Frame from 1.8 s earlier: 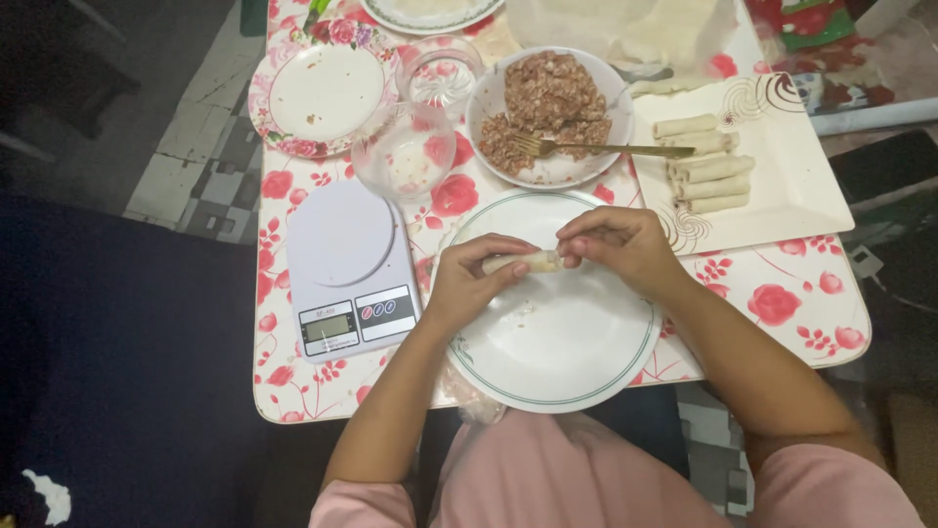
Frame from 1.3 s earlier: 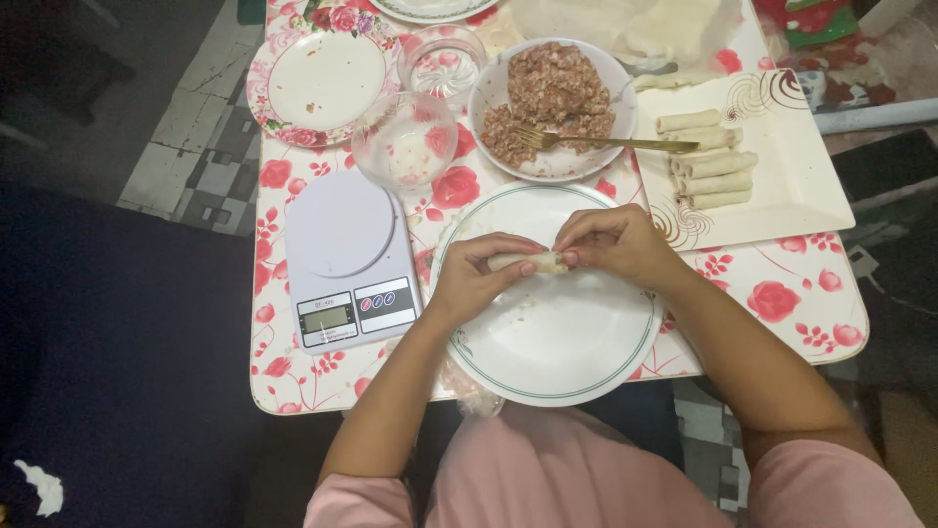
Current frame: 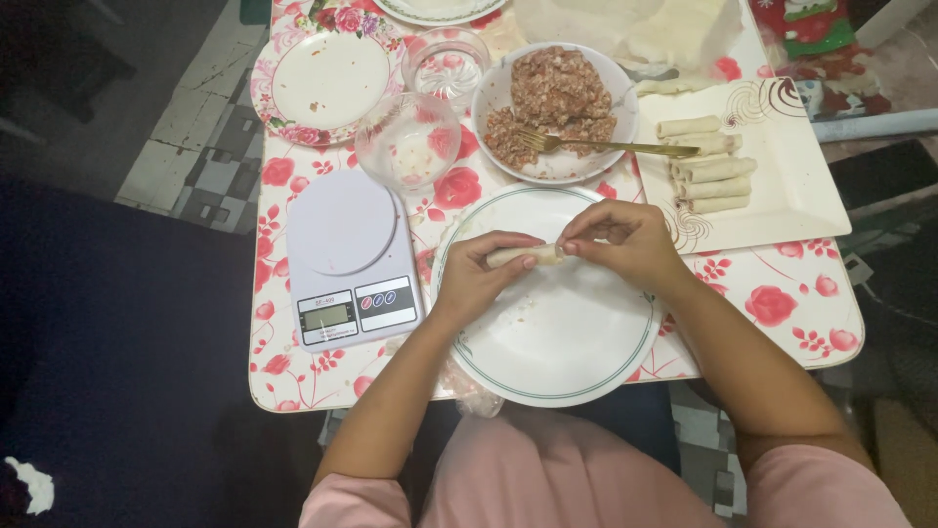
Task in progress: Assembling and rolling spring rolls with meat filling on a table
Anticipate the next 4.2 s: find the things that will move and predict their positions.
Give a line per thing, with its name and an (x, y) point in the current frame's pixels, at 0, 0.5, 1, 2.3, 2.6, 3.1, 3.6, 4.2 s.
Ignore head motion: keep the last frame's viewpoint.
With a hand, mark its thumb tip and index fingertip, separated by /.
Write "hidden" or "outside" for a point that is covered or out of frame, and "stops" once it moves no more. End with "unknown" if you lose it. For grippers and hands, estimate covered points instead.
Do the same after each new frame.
rolled spring roll: (526, 255) (530, 268) (529, 261) (560, 223) (502, 245) (791, 104) (724, 138) hidden
left hand: (536, 264)/(534, 244) (543, 275)/(542, 256) (532, 266)/(537, 247) (536, 257)/(537, 226) (512, 255)/(501, 230) (526, 240)/(519, 196) (537, 238)/(536, 194) (462, 209)/(484, 179)
right hand: (569, 249)/(570, 236) (561, 266)/(556, 260) (569, 255)/(568, 242) (589, 218)/(589, 203) (523, 252)/(525, 229) (823, 114)/(836, 97) (738, 137)/(742, 123) (674, 24)/(659, 8)

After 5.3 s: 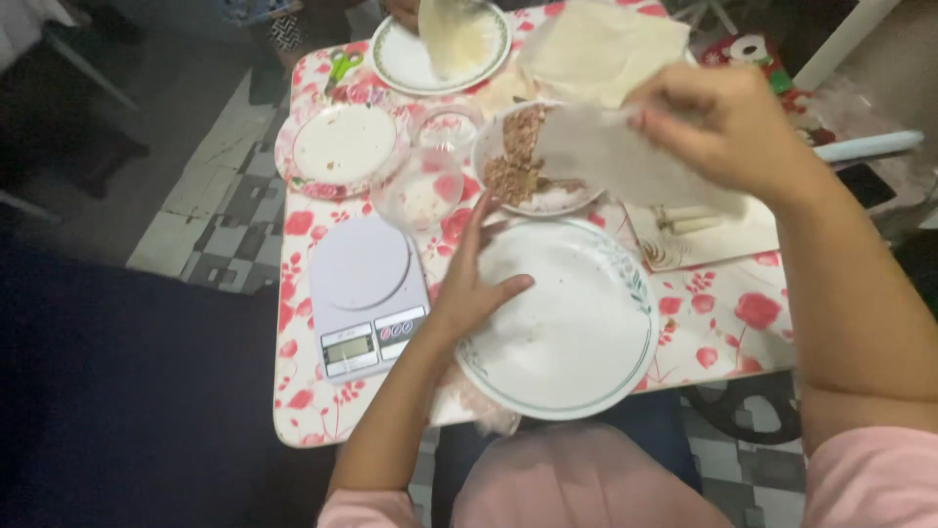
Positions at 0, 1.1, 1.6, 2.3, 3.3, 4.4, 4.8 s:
thin spring roll wrapper: (627, 158) (560, 307) stops
gold fork: hidden hidden (617, 136) hidden (597, 145) stops
left hand: (531, 279)/(486, 193) (464, 238)/(479, 216) (459, 238)/(471, 214) (455, 235)/(467, 213) stops
right hand: (634, 120)/(629, 117) (590, 173)/(594, 168) (629, 132)/(629, 140) (587, 132)/(589, 141) (617, 141)/(612, 144) (612, 146)/(602, 153) (615, 143)/(606, 146)

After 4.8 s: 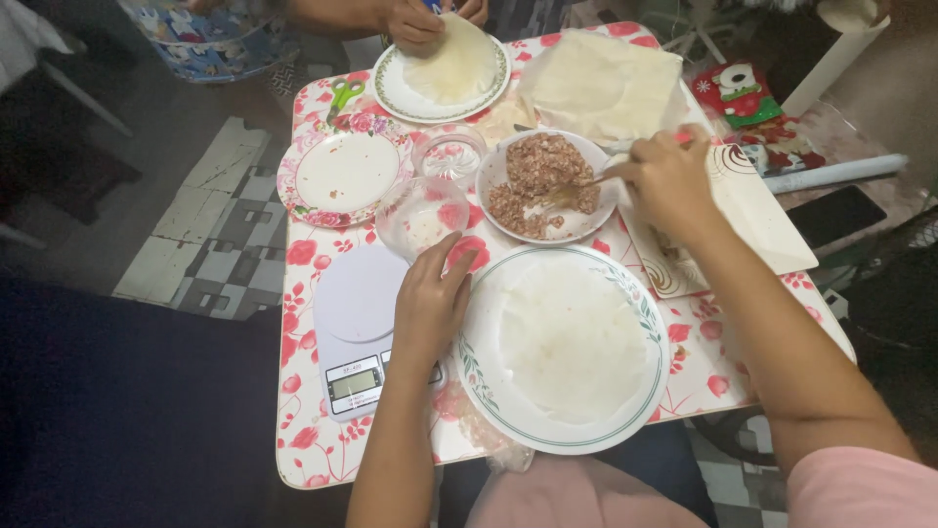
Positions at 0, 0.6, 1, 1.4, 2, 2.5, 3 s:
gold fork: (601, 179) (601, 199) (608, 192) (627, 180) (625, 178) (620, 177) (626, 182)
right hand: (623, 175)/(615, 178) (607, 200)/(597, 203) (632, 190)/(617, 190) (642, 176)/(642, 179) (644, 172)/(641, 175) (640, 172)/(634, 172) (637, 180)/(636, 180)

